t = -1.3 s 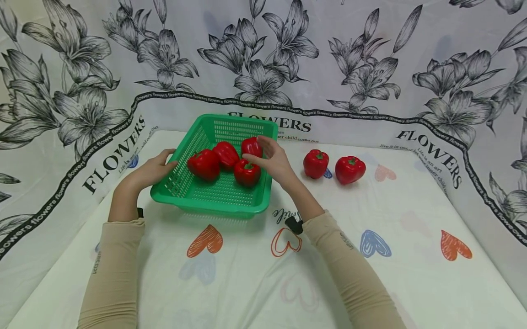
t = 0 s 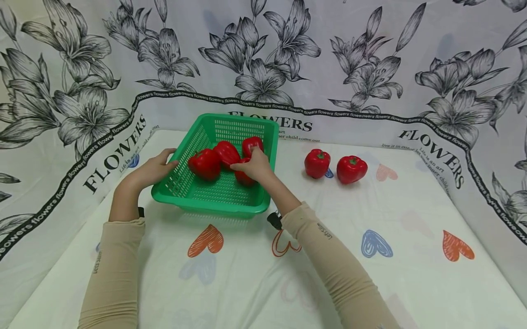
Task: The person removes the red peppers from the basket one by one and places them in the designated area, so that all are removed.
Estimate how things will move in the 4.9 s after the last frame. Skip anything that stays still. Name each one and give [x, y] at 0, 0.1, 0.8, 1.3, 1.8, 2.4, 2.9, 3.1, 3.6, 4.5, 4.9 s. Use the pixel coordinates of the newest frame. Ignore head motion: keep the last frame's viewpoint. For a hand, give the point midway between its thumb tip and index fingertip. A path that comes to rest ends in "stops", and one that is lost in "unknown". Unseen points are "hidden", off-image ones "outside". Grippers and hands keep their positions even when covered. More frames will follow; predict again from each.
red bell pepper: [245, 174] [245, 174] [245, 172] [243, 172] [241, 171] [238, 170] [241, 167] [244, 165] [251, 160] [279, 146] [320, 143]
right hand: [234, 157] [234, 159] [238, 160] [237, 161] [235, 161] [232, 159] [235, 154] [239, 152] [248, 145] [280, 129] [322, 127]

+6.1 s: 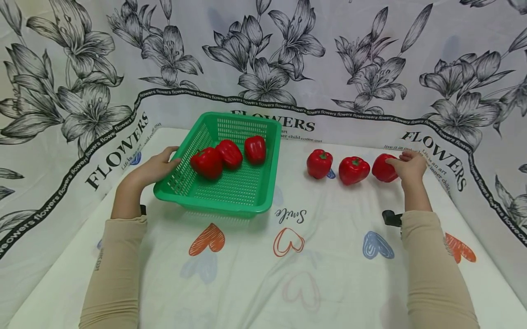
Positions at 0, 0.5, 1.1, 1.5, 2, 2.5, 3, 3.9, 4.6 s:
right hand: [394, 154] [388, 161] [378, 140] [342, 128] [296, 127] [269, 128] [245, 119] [206, 126] [195, 145]

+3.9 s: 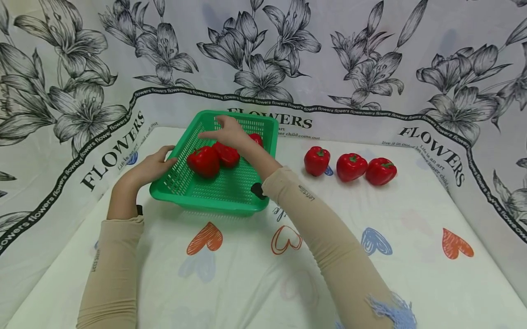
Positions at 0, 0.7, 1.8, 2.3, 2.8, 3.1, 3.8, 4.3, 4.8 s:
red bell pepper: [204, 162] [204, 162] [202, 163] [202, 161] [190, 146] [186, 139] [205, 131] [229, 135] [255, 139]
right hand: [201, 124] [190, 144] [190, 153] [190, 151] [181, 135] [179, 127] [201, 120] [228, 125] [257, 130]

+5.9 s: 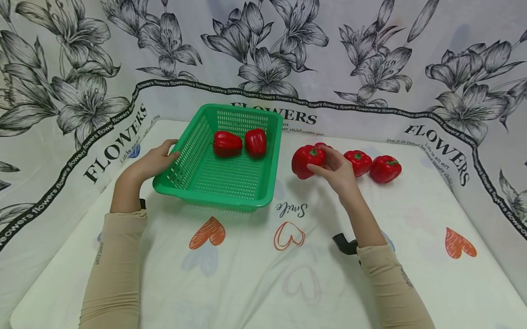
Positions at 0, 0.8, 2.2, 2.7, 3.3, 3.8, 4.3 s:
red bell pepper: [308, 162] hidden [322, 180] stops

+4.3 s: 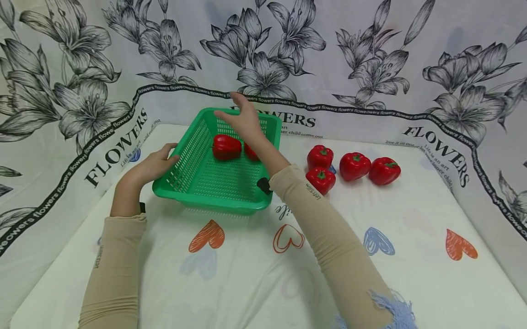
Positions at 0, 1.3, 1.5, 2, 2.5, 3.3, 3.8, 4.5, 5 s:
red bell pepper: [226, 147] [224, 146] [224, 145] [224, 146] [225, 150] [220, 144] [210, 132] [217, 123] [231, 128]
right hand: [216, 100] [211, 139] [213, 142] [210, 143] [214, 145] [212, 136] [203, 123] [213, 114] [231, 120]

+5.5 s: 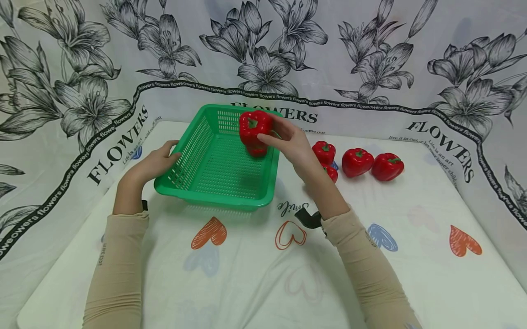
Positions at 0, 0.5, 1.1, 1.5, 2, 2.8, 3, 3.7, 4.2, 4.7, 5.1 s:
red bell pepper: [256, 129] [273, 135] [309, 145] [337, 150] [353, 164] [353, 181] [353, 182] [359, 185] stops
right hand: [259, 123] [280, 130] [316, 141] [345, 147] [364, 162] [362, 177] [362, 178] [370, 178] [373, 164] [356, 142] [333, 132]

